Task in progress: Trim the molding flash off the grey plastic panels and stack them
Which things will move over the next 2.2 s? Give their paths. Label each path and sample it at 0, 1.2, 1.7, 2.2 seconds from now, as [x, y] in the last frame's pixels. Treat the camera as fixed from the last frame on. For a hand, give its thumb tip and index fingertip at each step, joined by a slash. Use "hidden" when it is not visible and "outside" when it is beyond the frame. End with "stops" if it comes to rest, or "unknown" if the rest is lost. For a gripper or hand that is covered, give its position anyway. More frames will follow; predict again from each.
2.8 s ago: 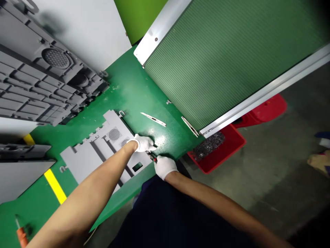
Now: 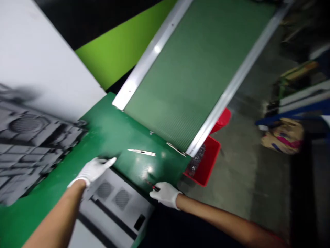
grey plastic panel with round vents: [99, 222] outside outside outside
red-handled cutting tool: [154, 187] [115, 179] [113, 177] [112, 179]
left hand: [116, 159]/[111, 166] [113, 168]/[112, 173] [112, 168]/[110, 173] [110, 171]/[109, 174]
right hand: [152, 193]/[156, 197] [111, 182]/[123, 183] [109, 180]/[120, 183] [109, 182]/[122, 185]

